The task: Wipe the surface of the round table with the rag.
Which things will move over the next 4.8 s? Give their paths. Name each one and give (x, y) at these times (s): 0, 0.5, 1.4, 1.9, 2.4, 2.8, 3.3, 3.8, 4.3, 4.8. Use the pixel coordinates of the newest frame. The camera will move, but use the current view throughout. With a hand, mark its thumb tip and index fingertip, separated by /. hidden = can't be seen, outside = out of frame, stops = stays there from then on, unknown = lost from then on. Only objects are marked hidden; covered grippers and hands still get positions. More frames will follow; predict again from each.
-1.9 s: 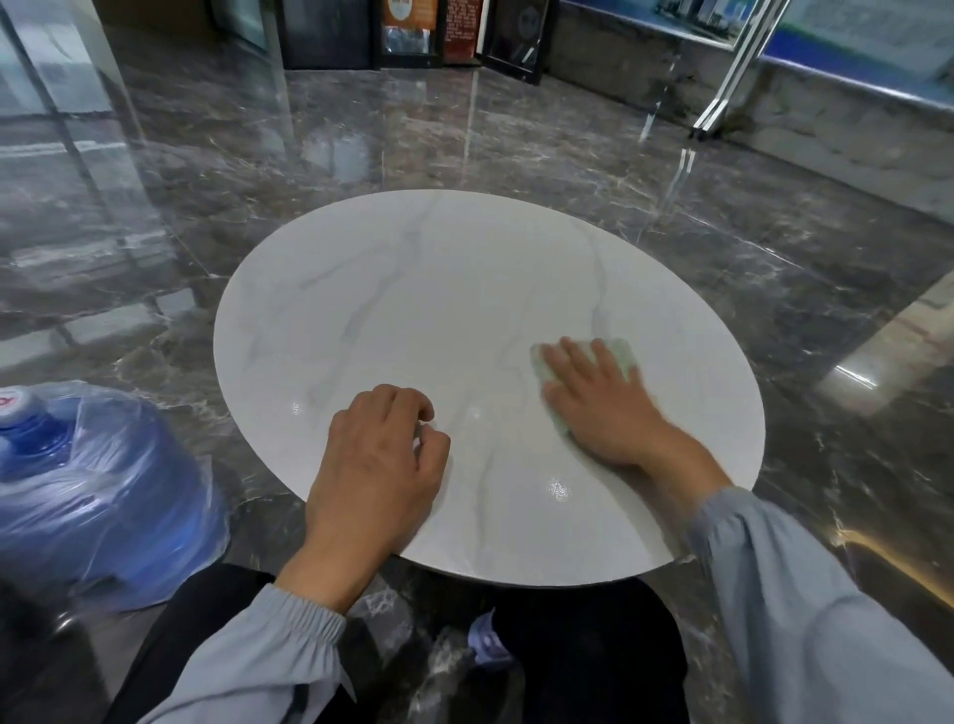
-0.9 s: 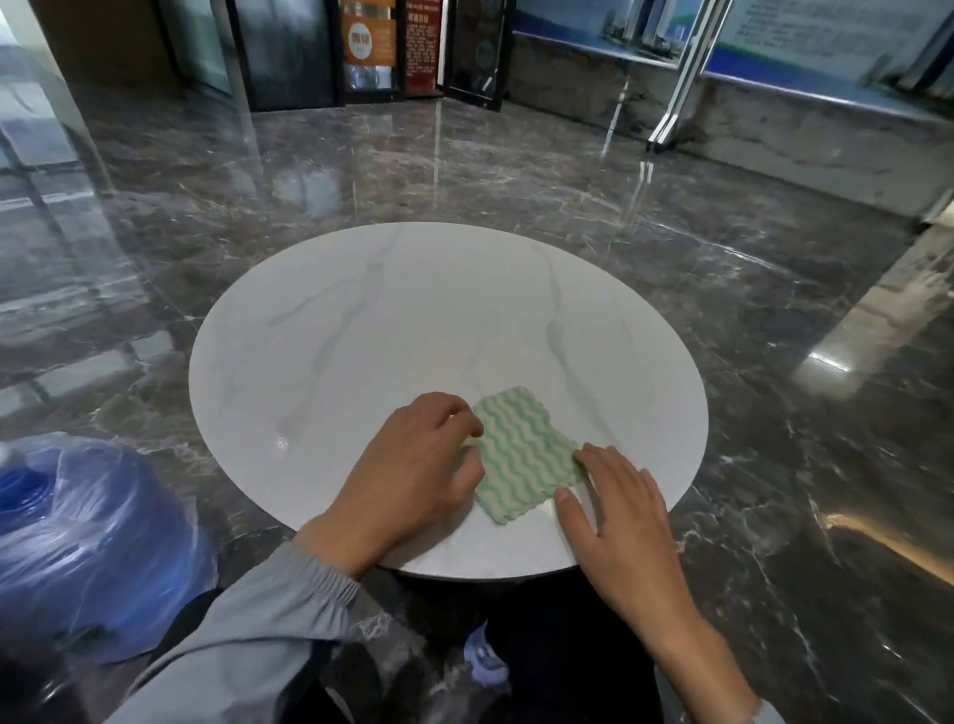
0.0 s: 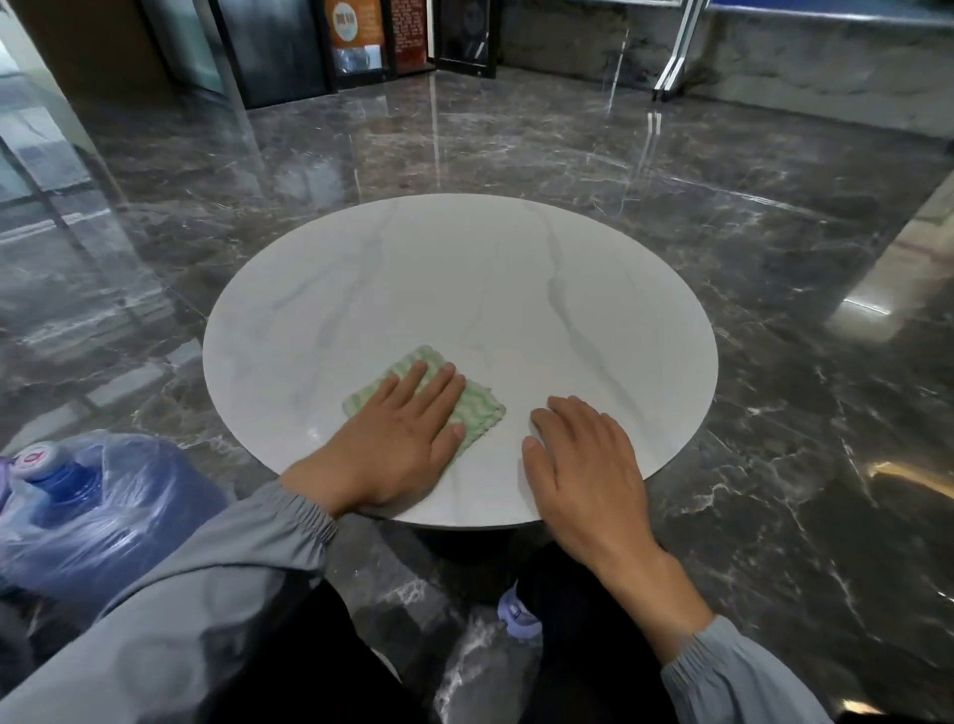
green and white wavy-striped rag: (426, 406) (357, 382) (401, 444) (321, 409) (269, 361) (367, 417) (331, 332) (319, 331) (431, 404) (355, 381)
left hand: (460, 423)/(457, 370) (394, 387)/(388, 345) (424, 472)/(438, 409) (351, 428)/(357, 374) (283, 365)/(279, 335) (397, 449)/(406, 387) (368, 342)/(365, 307) (349, 341)/(348, 306) (454, 435)/(475, 379) (385, 402)/(392, 353)
right hand: (536, 441)/(539, 425) (527, 447)/(539, 429) (526, 448)/(537, 430) (528, 447)/(540, 431) (465, 452)/(473, 428) (462, 437)/(478, 409) (457, 436)/(476, 422) (456, 438)/(474, 431) (458, 433)/(485, 398) (458, 437)/(478, 428)

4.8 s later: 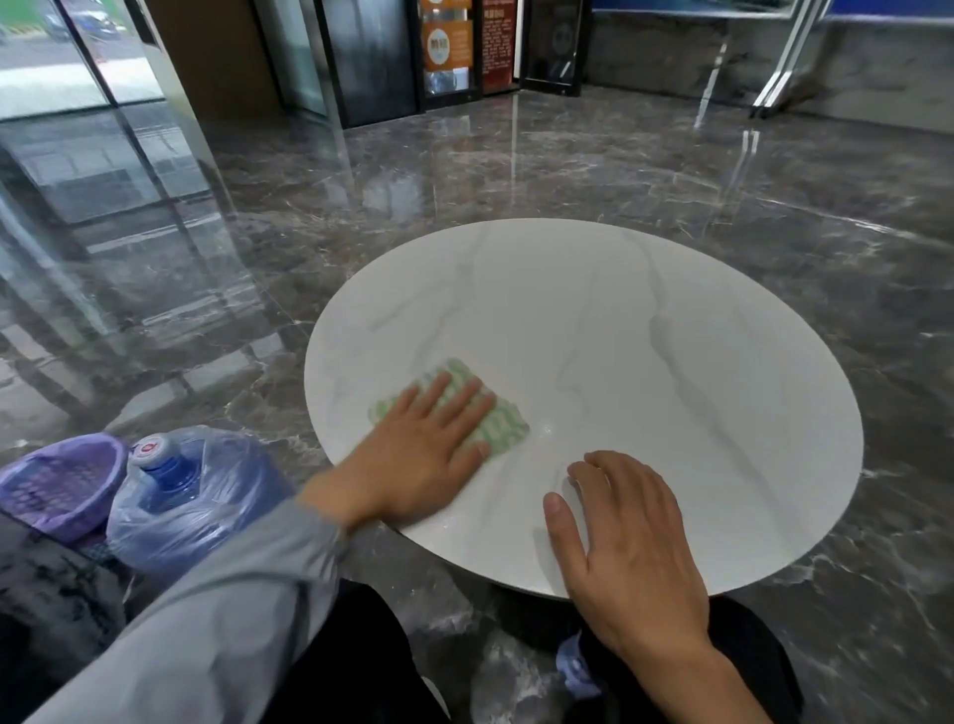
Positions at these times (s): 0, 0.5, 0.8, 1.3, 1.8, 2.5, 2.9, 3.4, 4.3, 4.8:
green and white wavy-striped rag: (452, 417) (358, 378) (441, 482) (361, 393) (398, 443) (441, 443) (513, 497) (422, 392) (443, 386) (475, 439)
left hand: (483, 444)/(489, 389) (396, 391)/(393, 351) (474, 522)/(489, 453) (391, 404)/(396, 363) (421, 454)/(440, 405) (468, 455)/(481, 405) (575, 567)/(587, 491) (455, 407)/(458, 365) (476, 399)/(480, 359) (500, 459)/(514, 408)
right hand: (563, 496)/(578, 483) (563, 500)/(578, 493) (561, 504)/(577, 491) (567, 511)/(579, 491) (567, 507)/(577, 492) (578, 495)/(579, 468) (583, 492)/(583, 465) (577, 494)/(577, 491) (580, 501)/(580, 503) (579, 500)/(581, 503)

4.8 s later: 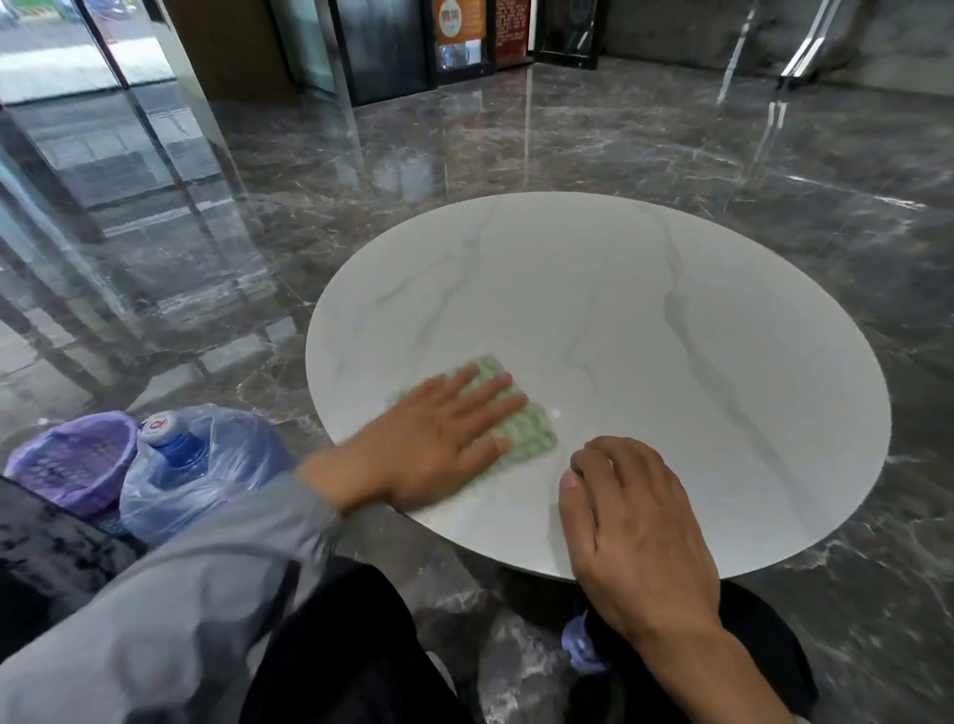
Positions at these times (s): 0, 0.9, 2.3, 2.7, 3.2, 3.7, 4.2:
green and white wavy-striped rag: (477, 417) (506, 435) (496, 383) (446, 340) (622, 351) (387, 284) (377, 366)
left hand: (503, 436)/(518, 385) (523, 460)/(547, 406) (528, 400)/(538, 356) (478, 347)/(470, 310) (643, 364)/(658, 330) (409, 284)/(402, 271) (405, 376)/(410, 334)
right hand: (584, 479)/(586, 483) (580, 472)/(590, 458) (580, 479)/(588, 484) (575, 488)/(584, 488) (601, 460)/(602, 471) (573, 433)/(570, 442) (554, 467)/(552, 475)

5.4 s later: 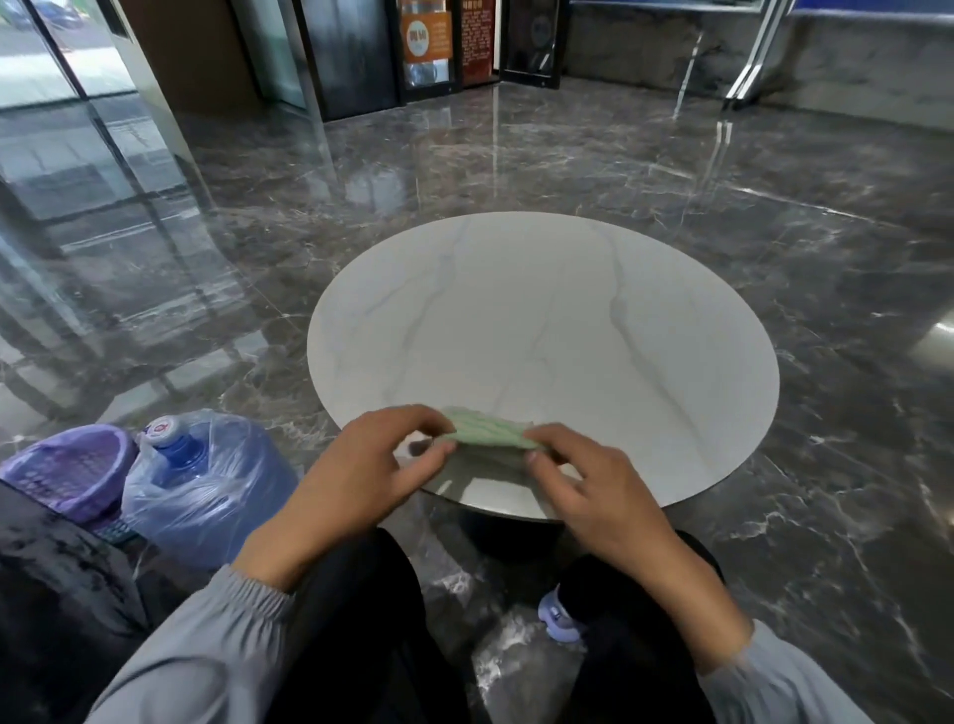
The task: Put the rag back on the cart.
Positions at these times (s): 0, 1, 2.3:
green and white wavy-striped rag: (486, 433) outside hidden
left hand: (453, 441)/(452, 434) outside unknown
right hand: (531, 454)/(517, 447) outside unknown

